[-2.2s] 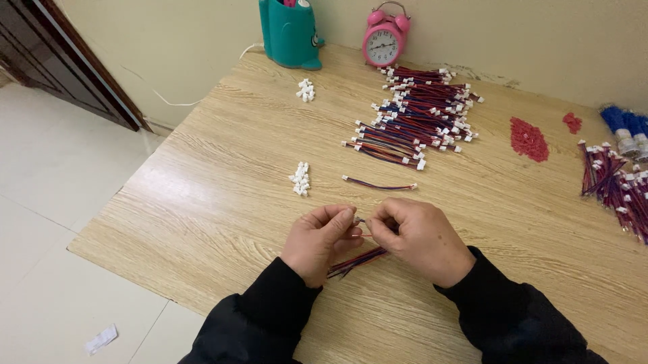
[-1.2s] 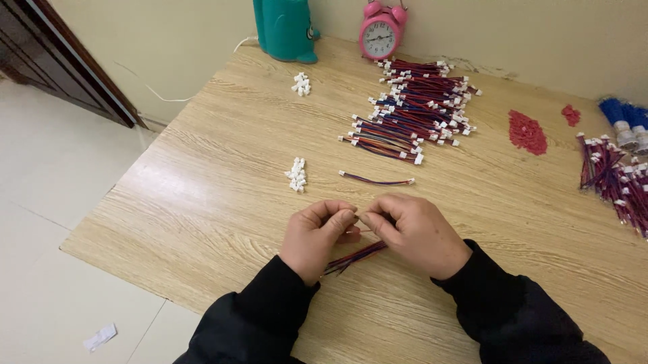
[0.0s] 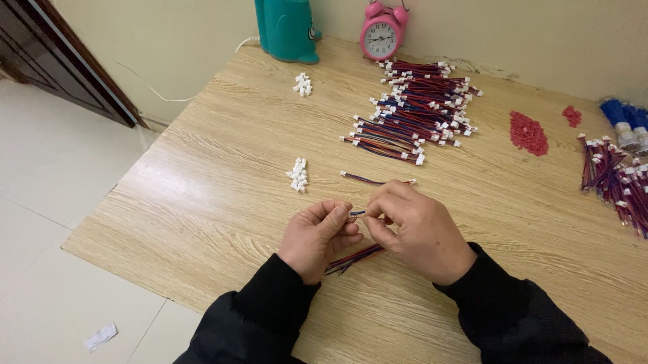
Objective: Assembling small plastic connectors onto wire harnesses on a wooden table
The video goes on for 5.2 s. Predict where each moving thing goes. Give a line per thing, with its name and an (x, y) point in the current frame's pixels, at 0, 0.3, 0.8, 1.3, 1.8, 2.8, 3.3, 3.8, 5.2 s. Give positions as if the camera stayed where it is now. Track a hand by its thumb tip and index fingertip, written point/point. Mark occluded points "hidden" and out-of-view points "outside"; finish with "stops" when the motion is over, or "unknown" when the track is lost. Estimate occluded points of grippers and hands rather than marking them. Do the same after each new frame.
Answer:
red, blue and black wire harness: (360, 213) (361, 214) (361, 215) (384, 184) (400, 184) stops
red, blue and black wire harness: hidden hidden hidden hidden (382, 247) (396, 236) (373, 235) (363, 220) (363, 221)
small white plastic connector: hidden hidden (355, 214) (367, 185) (369, 191) stops
left hand: (345, 209)/(349, 209) (345, 207)/(350, 209) (353, 209)/(356, 210) (372, 241)/(366, 219) (369, 251)/(365, 250) (349, 240)/(351, 244) (360, 235)/(360, 238) (352, 223)/(352, 221) (302, 194)/(304, 187)
right hand: (367, 217)/(372, 223) (369, 216)/(374, 222) (360, 216)/(368, 222) (382, 187)/(384, 177) (402, 246)/(404, 242) (442, 234)/(440, 238) (383, 234)/(381, 221) (368, 219)/(372, 228) (360, 219)/(361, 226)

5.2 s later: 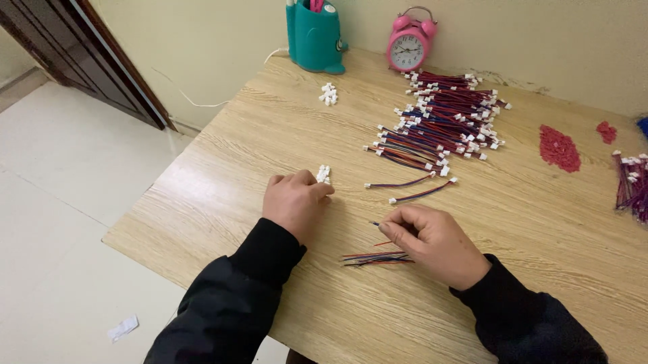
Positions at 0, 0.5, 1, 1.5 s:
left hand: (326, 200)/(328, 193) (340, 200)/(335, 195) (363, 226)/(364, 214) (363, 231)/(365, 220)

